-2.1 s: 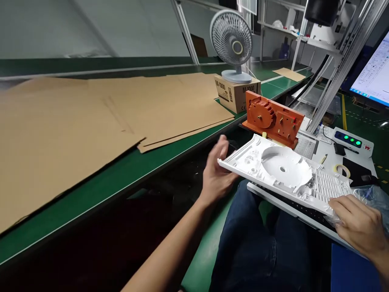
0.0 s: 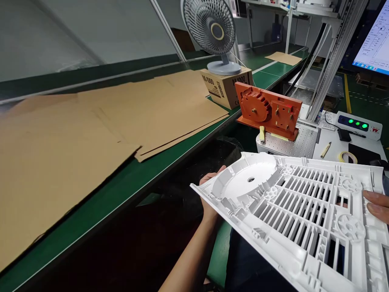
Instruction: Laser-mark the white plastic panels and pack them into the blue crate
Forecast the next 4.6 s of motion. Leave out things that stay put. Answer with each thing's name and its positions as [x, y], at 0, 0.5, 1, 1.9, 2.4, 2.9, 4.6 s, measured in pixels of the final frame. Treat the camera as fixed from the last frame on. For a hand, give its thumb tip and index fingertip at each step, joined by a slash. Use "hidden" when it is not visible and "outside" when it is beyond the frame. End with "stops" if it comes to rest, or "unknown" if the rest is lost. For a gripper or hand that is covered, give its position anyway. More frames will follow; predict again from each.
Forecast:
white plastic vented panel: [286, 203] [269, 161] [261, 109] [266, 106] [265, 105] [266, 105] [267, 109]
clear plastic bag: hidden hidden [306, 129] [303, 129] [301, 129] [301, 134] [385, 255]
left hand: [223, 179]/[216, 177] [216, 154]/[195, 153] [229, 101]/[217, 92] [237, 97]/[227, 87] [237, 96]/[225, 88] [237, 99]/[226, 91] [311, 205]/[309, 193]
right hand: [369, 232]/[362, 210] [336, 175]/[340, 160] [294, 127]/[302, 131] [292, 124]/[300, 127] [293, 123]/[300, 127] [293, 124]/[301, 126] outside

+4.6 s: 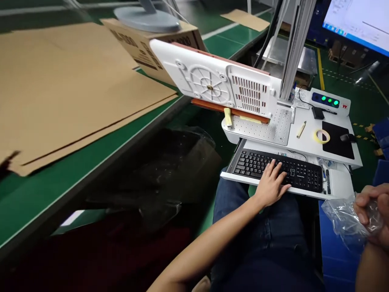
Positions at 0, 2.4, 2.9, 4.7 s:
clear plastic bag: [351, 219] [278, 179] [259, 179] outside
left hand: [289, 184]/[287, 173] [250, 186]/[280, 182] [254, 167]/[253, 161] unknown
right hand: [377, 194]/[368, 196] [284, 177]/[280, 172] [270, 193]/[261, 178] [174, 128]/[176, 116]

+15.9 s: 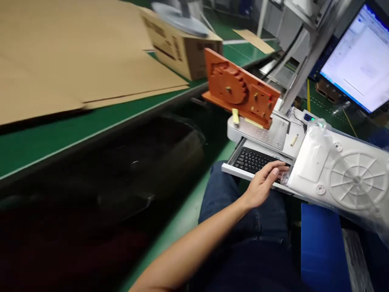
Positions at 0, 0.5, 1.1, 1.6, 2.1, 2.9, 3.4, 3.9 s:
white plastic vented panel: hidden [312, 176] [300, 160] [333, 150] [349, 142] [280, 160] [247, 129] [238, 49]
clear plastic bag: hidden [312, 180] [291, 161] [330, 149] [344, 151] [303, 181] hidden hidden
left hand: [278, 169]/[285, 165] [257, 172]/[259, 170] [226, 167]/[235, 169] [268, 181]/[271, 172] [263, 162]/[261, 148] [231, 156]/[219, 150] [168, 152]/[164, 144] [209, 144]/[219, 135]

